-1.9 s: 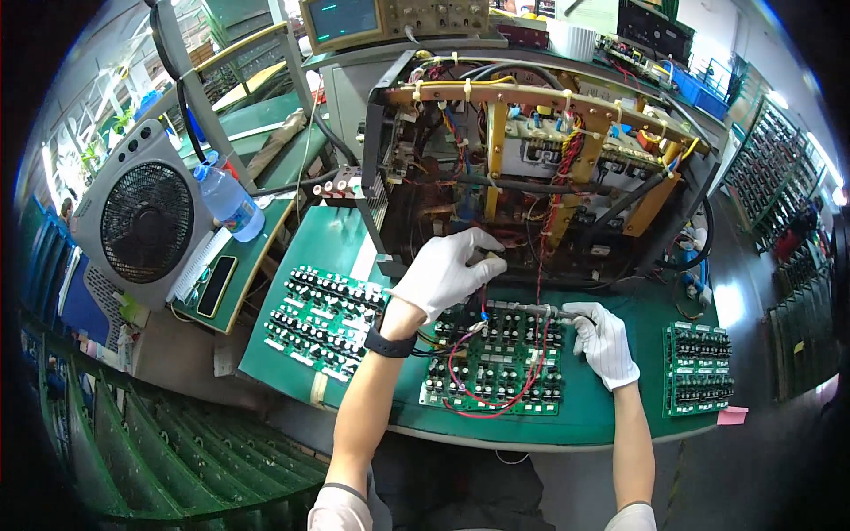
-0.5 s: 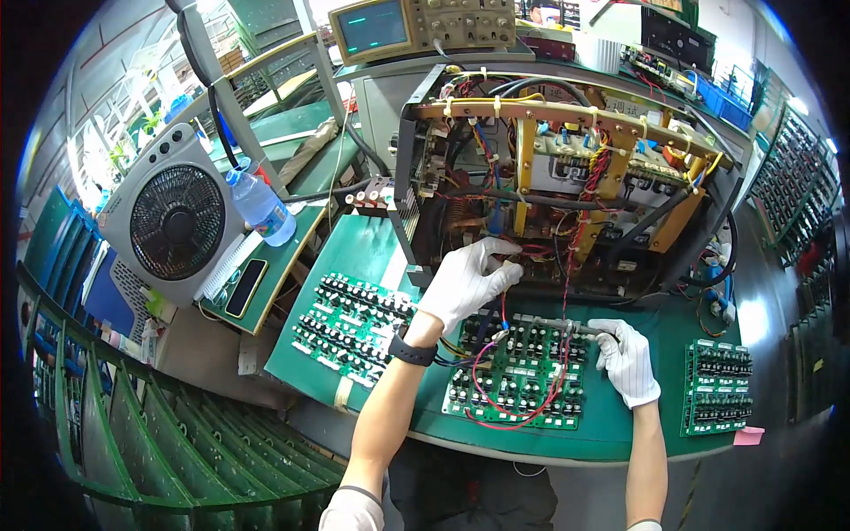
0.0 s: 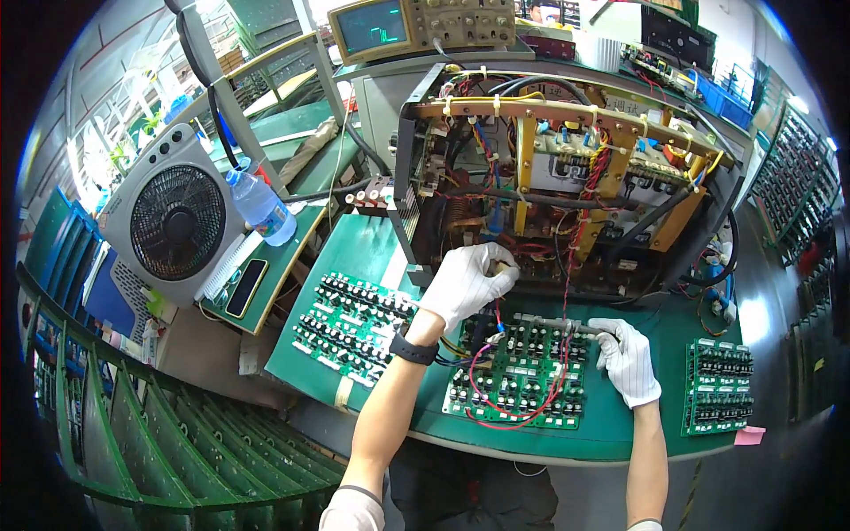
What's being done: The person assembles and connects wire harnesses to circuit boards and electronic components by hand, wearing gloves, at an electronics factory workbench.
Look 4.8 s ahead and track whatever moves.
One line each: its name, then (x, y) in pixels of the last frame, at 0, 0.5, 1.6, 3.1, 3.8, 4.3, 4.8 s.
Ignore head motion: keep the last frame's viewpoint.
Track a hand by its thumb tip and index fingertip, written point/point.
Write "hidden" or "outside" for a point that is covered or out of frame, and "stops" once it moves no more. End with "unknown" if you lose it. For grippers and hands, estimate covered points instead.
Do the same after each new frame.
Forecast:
blue and yellow wire harness with connectors: (469, 345) (471, 346) (471, 346) (436, 322) (437, 320) (471, 354) (472, 350)
left hand: (513, 272)/(506, 266) (521, 271)/(502, 258) (516, 272)/(503, 266) (539, 325)/(529, 316) (554, 324)/(540, 315) (421, 353)/(427, 344) (465, 363)/(466, 344)
right hand: (600, 334)/(595, 326) (602, 332)/(596, 324) (602, 332)/(597, 327) (606, 327)/(603, 323) (590, 372)/(591, 359) (584, 391)/(582, 380) (506, 367)/(504, 350)

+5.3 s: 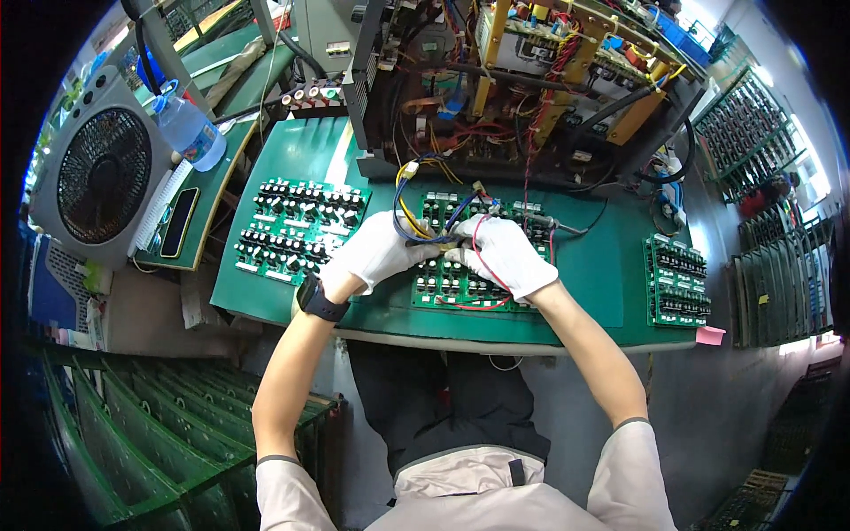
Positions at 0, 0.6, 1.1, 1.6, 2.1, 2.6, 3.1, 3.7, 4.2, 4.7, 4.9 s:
blue and yellow wire harness with connectors: (436, 236) (428, 242) (409, 242) (431, 240) stops
left hand: (436, 252)/(433, 234) (436, 256)/(433, 244) (401, 254)/(413, 247) (436, 252)/(423, 238) (413, 251)/(431, 242) (417, 252)/(433, 242) (414, 251)/(427, 242) (407, 245)/(419, 230) (427, 250)/(426, 233) (414, 250)/(426, 238) (412, 248)/(423, 240)

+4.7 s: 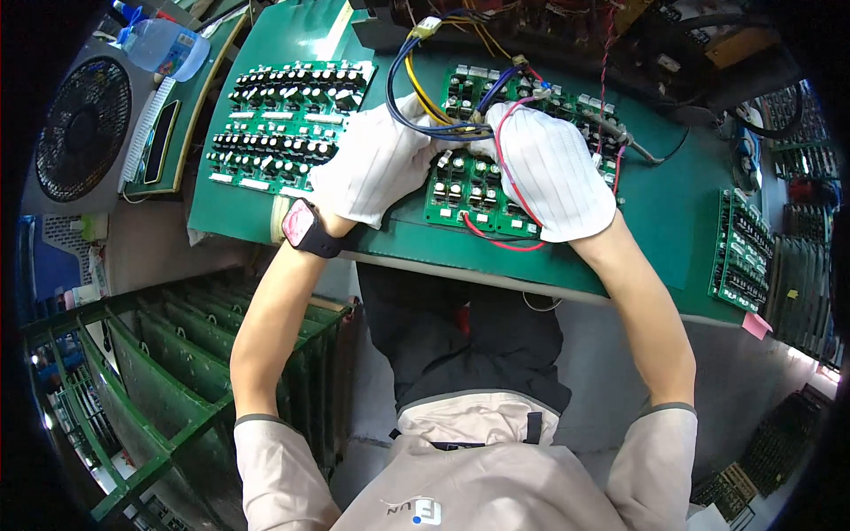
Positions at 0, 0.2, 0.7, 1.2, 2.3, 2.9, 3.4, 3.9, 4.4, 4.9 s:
left hand: (438, 141)/(456, 126) (435, 138)/(451, 128) (431, 134)/(448, 126) (434, 132)/(448, 123) (448, 133)/(452, 119) (453, 141)/(465, 128) (435, 138)/(449, 123) (442, 139)/(442, 123) (415, 143)/(429, 118) (425, 151)/(425, 128)
right hand: (498, 158)/(491, 115) (494, 158)/(490, 113) (498, 161)/(490, 112) (501, 158)/(492, 110) (502, 155)/(490, 109) (499, 139)/(492, 114) (494, 147)/(488, 114) (497, 148)/(491, 111) (562, 145)/(563, 128) (463, 123)/(453, 79)

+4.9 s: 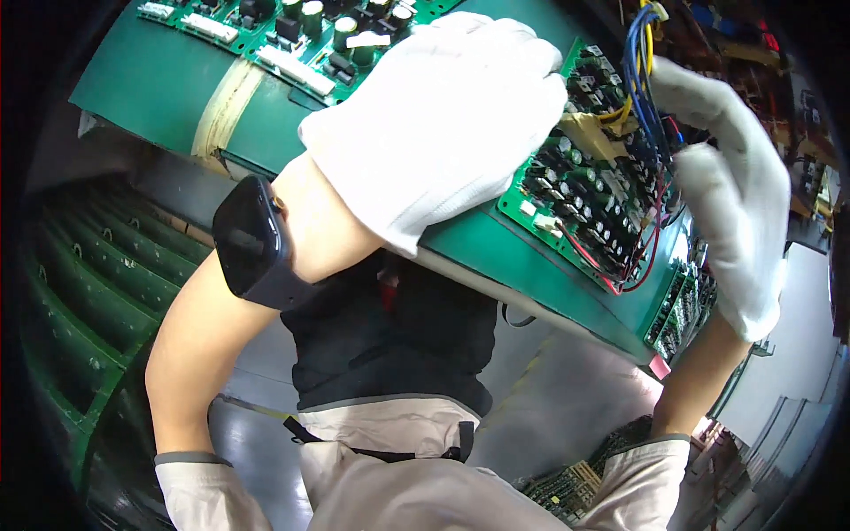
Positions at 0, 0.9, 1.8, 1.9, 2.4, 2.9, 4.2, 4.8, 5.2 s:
blue and yellow wire harness with connectors: (627, 119) (626, 99) (683, 97) (631, 72) (658, 110) (645, 123) (642, 123) (759, 172) (793, 274)
grey oscilloscope probe with red lead: (670, 205) (670, 205) (670, 205) (670, 205) (670, 205) (670, 205) (670, 205) (663, 175) (730, 242)
left hand: (525, 111)/(547, 87) (550, 126)/(556, 99) (550, 131)/(553, 101) (533, 132)/(541, 98) (499, 111)/(560, 88) (516, 115)/(557, 88) (566, 113)/(596, 76) (697, 139)/(679, 115) (771, 256)/(757, 223)
right hand: (660, 147)/(653, 84) (584, 127)/(589, 114) (613, 105)/(622, 88) (585, 96)/(613, 89) (629, 148)/(637, 124) (689, 214)/(716, 147) (575, 327)/(594, 299) (647, 200)/(655, 187) (731, 250)/(736, 237)

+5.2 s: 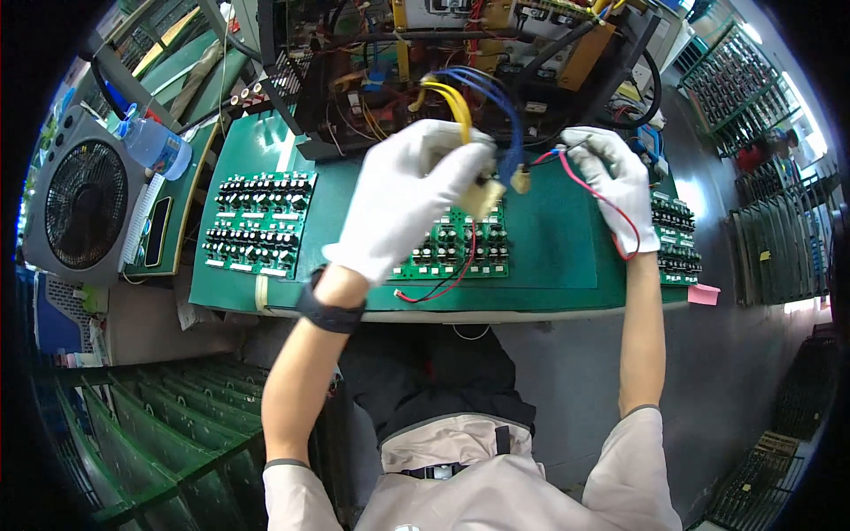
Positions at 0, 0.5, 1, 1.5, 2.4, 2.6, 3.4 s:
blue and yellow wire harness with connectors: (483, 143) (554, 140) (536, 154) stops
grey oscilloscope probe with red lead: (574, 149) (607, 172) (584, 178) (581, 188) stops
red and black cable with white plug: (449, 285) (449, 285) (449, 285) (449, 285) (419, 212) (421, 211) (391, 181)
left hand: (484, 153)/(481, 145) (563, 175)/(544, 169) (517, 188)/(503, 181) (383, 253)/(365, 229) (336, 223)/(328, 191) (346, 258)/(333, 230) (331, 178)/(338, 138)
right hand: (575, 154)/(571, 141) (605, 174)/(602, 158) (605, 178)/(605, 163) (522, 264)/(519, 240) (468, 270)/(468, 227) (453, 267)/(448, 219) (451, 264)/(438, 225)

